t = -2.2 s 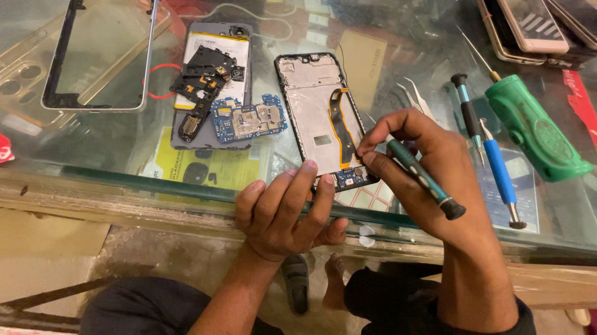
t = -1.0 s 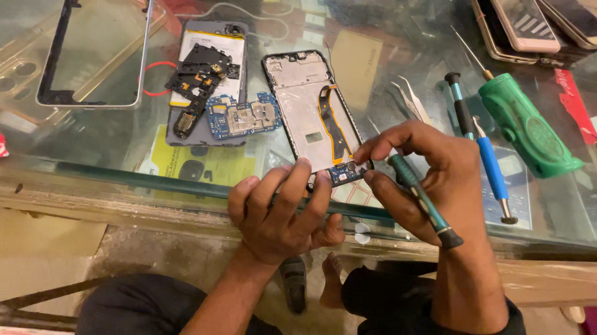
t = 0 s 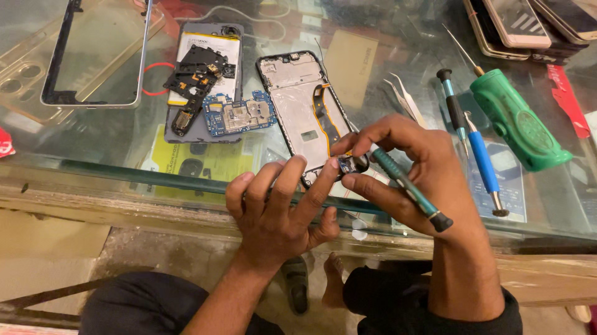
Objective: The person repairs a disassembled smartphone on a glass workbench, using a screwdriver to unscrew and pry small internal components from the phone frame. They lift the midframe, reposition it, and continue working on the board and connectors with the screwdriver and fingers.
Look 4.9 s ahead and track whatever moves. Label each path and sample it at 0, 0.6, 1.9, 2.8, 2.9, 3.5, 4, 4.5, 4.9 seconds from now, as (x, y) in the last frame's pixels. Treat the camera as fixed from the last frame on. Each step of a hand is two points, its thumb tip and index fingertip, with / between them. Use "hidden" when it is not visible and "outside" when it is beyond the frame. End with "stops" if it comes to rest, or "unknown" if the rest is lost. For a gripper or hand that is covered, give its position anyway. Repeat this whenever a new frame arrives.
green precision screwdriver with black cap: (407, 184) (428, 164) (454, 154) (457, 164) (457, 167) (459, 170) (452, 166) (389, 237) (389, 234)
phone midframe with orange flex cable: (308, 115) (310, 116) (311, 116) (313, 117) (314, 117) (318, 119) (310, 101) (313, 100) (324, 118)
small blue charging board with antenna wire: (349, 165) (359, 147) (383, 124) (384, 123) (384, 123) (384, 122) (384, 118) (371, 135) (370, 92)
left hand: (333, 203)/(328, 162) (332, 205)/(328, 165) (333, 204)/(329, 165) (334, 204)/(329, 166) (334, 204)/(329, 166) (340, 207)/(332, 166) (374, 142)/(359, 132) (362, 134)/(352, 131) (359, 109)/(349, 107)
right hand: (348, 178)/(360, 154) (369, 145)/(383, 135) (394, 121)/(422, 110) (397, 119)/(426, 122) (397, 116)/(427, 121) (402, 119)/(434, 119) (393, 117)/(421, 121) (378, 180)/(384, 191) (378, 185)/(383, 190)

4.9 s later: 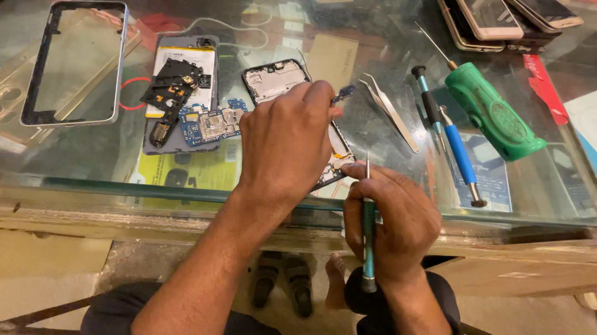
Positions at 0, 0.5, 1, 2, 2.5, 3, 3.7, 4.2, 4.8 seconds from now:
green precision screwdriver with black cap: (368, 231) (368, 231) (367, 223) (364, 229) (363, 230) (366, 220) (367, 212) (366, 213) (489, 191)
phone midframe with orange flex cable: (300, 121) (308, 143) (300, 123) (314, 140) (304, 140) (317, 122) (324, 115) stops
small blue charging board with antenna wire: (343, 93) (316, 65) (325, 90) (282, 51) (231, 44) (214, 36) (183, 95) (210, 72) (219, 71)
left hand: (335, 111)/(324, 109) (326, 88)/(310, 93) (347, 127)/(343, 113) (315, 78)/(309, 87) (272, 62)/(277, 71) (269, 49)/(268, 54) (191, 76)/(182, 74) (204, 77)/(186, 63) (319, 149)/(314, 143)
right hand: (357, 183)/(360, 188) (356, 187)/(356, 189) (355, 185)/(352, 179) (347, 183)/(343, 182) (346, 188)/(344, 184) (349, 180)/(349, 173) (352, 175)/(350, 170) (352, 175)/(351, 169) (424, 156)/(445, 135)

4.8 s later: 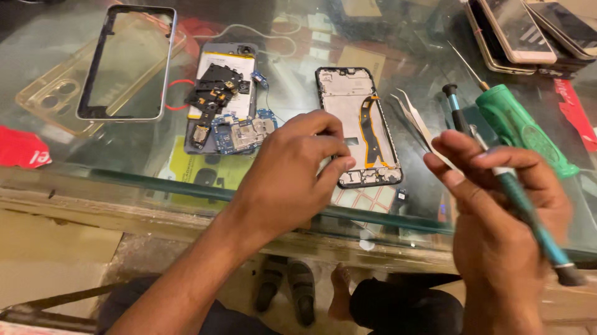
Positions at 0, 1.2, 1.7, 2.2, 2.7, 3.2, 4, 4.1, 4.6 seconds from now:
green precision screwdriver with black cap: (524, 214) (401, 68) (539, 115) (423, 235) (398, 245) (412, 242) (450, 224) (444, 215) (427, 244)
phone midframe with orange flex cable: (357, 126) (348, 115) stops
left hand: (352, 160)/(347, 154) (336, 177)/(361, 162) (347, 180)/(361, 140) (351, 183)/(350, 171) (350, 177)/(348, 171) (350, 183)/(351, 170) (347, 168)/(347, 160) (347, 161)/(346, 160) (349, 160)/(352, 152)
right hand: (457, 174)/(481, 155) (389, 56)/(383, 49) (475, 75)/(450, 74) (376, 189)/(392, 188) (368, 192)/(376, 191) (375, 189)/(390, 186) (402, 183)/(413, 171) (411, 188)/(415, 169) (387, 203)/(405, 202)

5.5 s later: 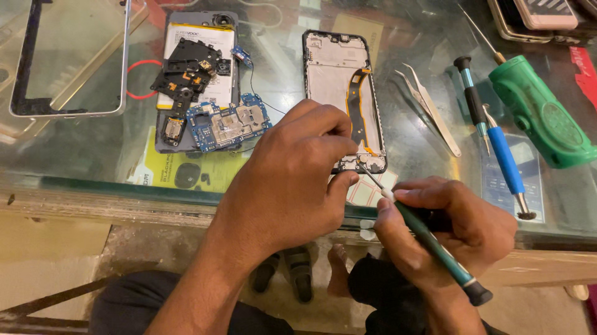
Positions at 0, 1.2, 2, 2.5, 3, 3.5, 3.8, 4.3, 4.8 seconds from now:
green precision screwdriver with black cap: (431, 244) (435, 238) (409, 248) (423, 239) (456, 230) (472, 214) (474, 212) (475, 216) (486, 210)
left hand: (350, 179)/(352, 160) (351, 174)/(348, 163) (352, 172)/(349, 161) (349, 177)/(351, 168) (361, 170)/(364, 163) (361, 168)/(371, 165) (360, 169)/(365, 164) (357, 177)/(359, 158) (357, 175)/(359, 158)
right hand: (389, 199)/(409, 196) (388, 191)/(406, 190) (376, 192)/(389, 198) (385, 188)/(410, 182) (412, 183)/(419, 171) (420, 178)/(426, 163) (421, 176)/(426, 163) (416, 181)/(423, 169) (423, 180)/(429, 171)

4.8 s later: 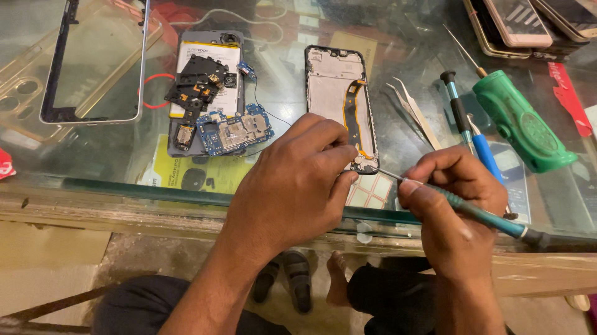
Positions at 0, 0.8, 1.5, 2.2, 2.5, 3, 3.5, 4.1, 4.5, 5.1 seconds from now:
green precision screwdriver with black cap: (471, 210) (451, 196) (458, 197) (441, 220) (499, 179) (454, 193) (463, 199) (453, 190) (443, 191) (453, 233)
tiny black square sensor module: hidden hidden hidden hidden (395, 178) (399, 179) (398, 169) (392, 158) (393, 169) (393, 191)
left hand: (352, 178)/(353, 162) (350, 177)/(351, 161) (349, 176)/(352, 161) (311, 151)/(334, 125) (309, 151)/(331, 129) (314, 157)/(331, 136) (319, 157)/(330, 141) (322, 157)/(328, 145) (340, 168)/(348, 149) (362, 202)/(366, 177)
right hand: (414, 184)/(419, 175) (405, 176)/(407, 172) (413, 175)/(413, 167) (407, 195)/(417, 170) (453, 157)/(455, 137) (400, 187)/(419, 169) (409, 173)/(432, 168) (407, 172)/(424, 163) (395, 174)/(422, 163) (410, 194)/(429, 208)

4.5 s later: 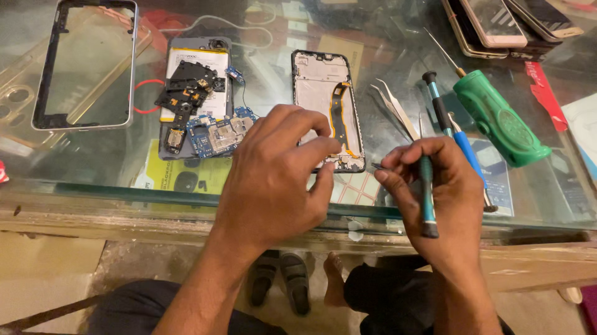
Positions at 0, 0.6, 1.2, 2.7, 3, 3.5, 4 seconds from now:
green precision screwdriver with black cap: (426, 186) (437, 226) (429, 189) (447, 192) (450, 180) (423, 167) (409, 169)
tiny black square sensor module: (379, 167) (379, 187) (347, 148) (210, 104) stops
left hand: (326, 166)/(333, 148) (349, 198)/(351, 174) (338, 156)/(330, 149) (317, 178)/(318, 156) (325, 176)/(319, 161) (332, 159)/(336, 153) (325, 158)/(336, 147)
right hand: (381, 171)/(406, 160) (396, 189)/(413, 203) (370, 154)/(386, 153) (402, 154)/(396, 148) (414, 138)/(391, 140) (362, 159)/(366, 141) (359, 153)/(365, 143)

